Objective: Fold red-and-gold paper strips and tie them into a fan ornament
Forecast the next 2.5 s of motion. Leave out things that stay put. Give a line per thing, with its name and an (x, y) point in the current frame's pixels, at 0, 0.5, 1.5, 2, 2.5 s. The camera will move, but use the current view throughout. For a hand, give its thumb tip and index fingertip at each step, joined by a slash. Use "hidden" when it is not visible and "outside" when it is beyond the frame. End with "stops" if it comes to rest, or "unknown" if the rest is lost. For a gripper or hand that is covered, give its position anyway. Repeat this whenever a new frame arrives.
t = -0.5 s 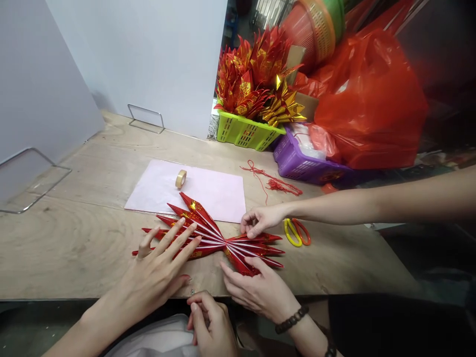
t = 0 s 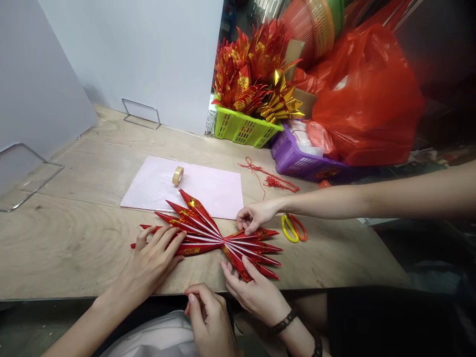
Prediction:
left hand: (181, 247)/(185, 234) (178, 251)/(182, 237) (159, 260)/(164, 256) (157, 246)/(158, 248) (160, 242)/(158, 249)
right hand: (193, 296)/(183, 300) (192, 281)/(180, 281) (187, 270)/(177, 262) (184, 269)/(173, 261) (173, 281)/(163, 273)

